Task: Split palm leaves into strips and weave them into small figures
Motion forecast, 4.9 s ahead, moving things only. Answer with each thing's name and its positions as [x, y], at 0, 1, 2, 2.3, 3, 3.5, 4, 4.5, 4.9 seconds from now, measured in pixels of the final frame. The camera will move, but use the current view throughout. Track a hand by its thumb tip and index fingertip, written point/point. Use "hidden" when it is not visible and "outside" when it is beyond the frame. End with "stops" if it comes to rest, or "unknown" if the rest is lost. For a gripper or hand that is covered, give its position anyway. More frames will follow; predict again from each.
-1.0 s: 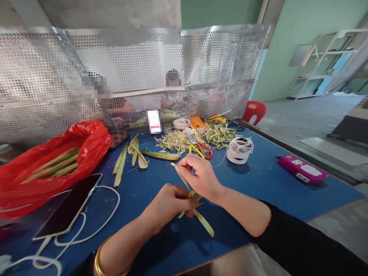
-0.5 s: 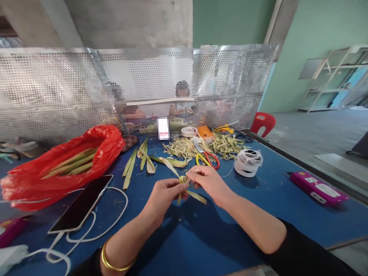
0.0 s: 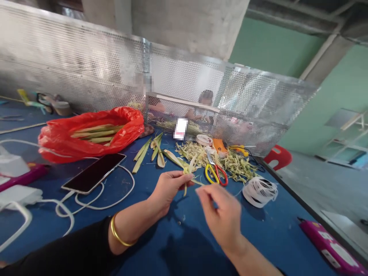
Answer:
woven palm leaf strip figure: [188, 173] [187, 179] [192, 183] [191, 184] [191, 183] [189, 180] [195, 192] [195, 198] [199, 204]
left hand: [194, 175]/[192, 182] [197, 176]/[194, 178] [203, 182]/[197, 188] [202, 189]/[196, 189] [201, 185]/[196, 190] [197, 181]/[192, 187] [200, 188]/[198, 196] [207, 200]/[198, 210] [211, 207]/[200, 217]
right hand: [200, 190]/[197, 189] [180, 198]/[182, 211] [201, 185]/[201, 194] [200, 185]/[201, 193] [203, 186]/[203, 194] [202, 184]/[202, 193] [200, 180]/[204, 190] [196, 187]/[195, 188] [197, 185]/[200, 191]

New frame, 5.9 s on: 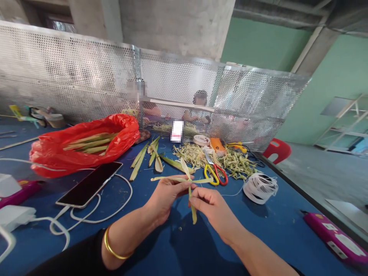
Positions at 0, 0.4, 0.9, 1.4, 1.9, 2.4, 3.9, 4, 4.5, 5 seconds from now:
woven palm leaf strip figure: [190, 181] [188, 181] [187, 183] [188, 185] [187, 182] [194, 198] [192, 184] [193, 183] [192, 185] [193, 192]
left hand: [194, 181]/[193, 179] [193, 182]/[193, 180] [192, 183]/[190, 181] [194, 184]/[190, 184] [191, 179]/[190, 182] [203, 199]/[201, 202] [194, 182]/[197, 179] [194, 185]/[196, 181] [193, 181]/[195, 185] [200, 193]/[198, 194]
right hand: [190, 197]/[193, 209] [198, 187]/[198, 189] [199, 189]/[203, 201] [200, 190]/[204, 201] [201, 185]/[204, 198] [198, 185]/[198, 191] [199, 184]/[196, 190] [199, 183]/[195, 190] [198, 185]/[193, 185] [200, 183]/[198, 190]

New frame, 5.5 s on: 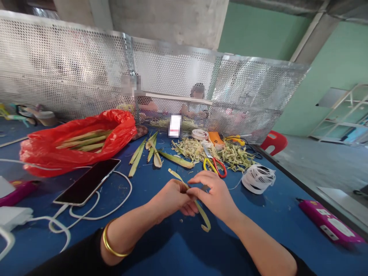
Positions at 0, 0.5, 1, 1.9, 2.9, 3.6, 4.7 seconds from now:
woven palm leaf strip figure: [190, 191] [193, 190] [184, 177] [174, 162] [176, 167] [184, 191] [181, 173]
left hand: [199, 197]/[196, 206] [197, 186]/[196, 195] [188, 175]/[188, 176] [177, 161]/[180, 165] [180, 167]/[181, 165] [193, 189]/[187, 200] [186, 173]/[187, 172]
right hand: [190, 186]/[189, 185] [204, 174]/[200, 173] [192, 186]/[194, 198] [193, 162]/[191, 160] [183, 176]/[181, 175] [184, 174]/[186, 180] [184, 182]/[178, 183]

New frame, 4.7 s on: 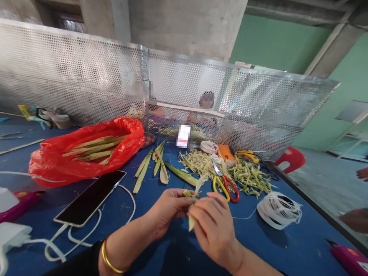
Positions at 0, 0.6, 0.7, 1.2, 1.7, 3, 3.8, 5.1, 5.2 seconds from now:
woven palm leaf strip figure: [193, 199] [194, 195] [192, 194] [188, 192] [197, 205] [192, 198] [197, 202] [207, 219] [206, 220]
left hand: [198, 201]/[199, 198] [200, 198]/[197, 194] [198, 195]/[194, 191] [194, 192]/[190, 187] [203, 215]/[204, 220] [198, 200]/[197, 198] [194, 205]/[198, 204] [214, 221]/[204, 232] [215, 221]/[205, 233]
right hand: [196, 212]/[189, 213] [199, 191]/[201, 200] [199, 191]/[199, 199] [196, 207]/[186, 203] [204, 196]/[201, 202] [202, 196]/[198, 198] [199, 200]/[204, 209] [203, 193]/[202, 201] [202, 194]/[200, 202]

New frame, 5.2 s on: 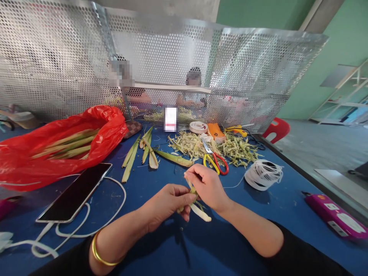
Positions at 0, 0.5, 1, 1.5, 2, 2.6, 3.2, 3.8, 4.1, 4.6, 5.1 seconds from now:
woven palm leaf strip figure: [193, 195] [179, 179] [172, 174] [177, 174] [179, 175] [174, 170] [185, 188] [186, 188] [188, 198] [192, 200] [195, 205]
left hand: [201, 195]/[193, 207] [186, 177]/[189, 182] [179, 169]/[180, 176] [186, 176]/[185, 181] [186, 179]/[186, 173] [181, 171]/[178, 166] [193, 185]/[193, 188] [191, 187]/[190, 193] [195, 193]/[187, 206] [199, 191]/[193, 209] [202, 200]/[203, 208]
right hand: [189, 173]/[188, 180] [197, 164]/[194, 162] [168, 196]/[171, 209] [174, 188]/[176, 206] [187, 171]/[189, 180] [186, 175]/[190, 186] [189, 171]/[189, 176] [193, 166]/[191, 160] [182, 182]/[183, 187] [187, 176]/[191, 182] [192, 173]/[192, 179]

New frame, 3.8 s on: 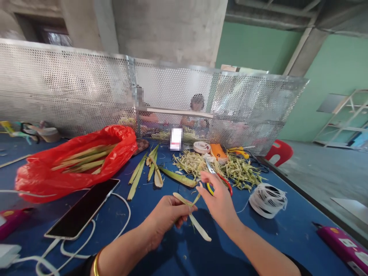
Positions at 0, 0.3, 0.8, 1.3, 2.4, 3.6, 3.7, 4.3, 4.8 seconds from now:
woven palm leaf strip figure: [191, 208] [193, 219] [197, 220] [200, 226] [188, 196] [190, 199] [192, 205] [194, 209] [194, 216]
left hand: [196, 207]/[195, 213] [200, 214]/[192, 227] [204, 210]/[198, 231] [207, 221]/[208, 231] [193, 199]/[192, 192] [195, 202]/[194, 198] [197, 204]/[197, 204] [201, 211]/[199, 216] [204, 217]/[203, 225]
right hand: [198, 185]/[195, 179] [187, 201]/[188, 207] [193, 195]/[196, 202] [197, 192]/[197, 199] [186, 215]/[192, 228] [200, 195]/[198, 198] [200, 194]/[198, 195] [201, 193]/[200, 200] [195, 205]/[195, 210]

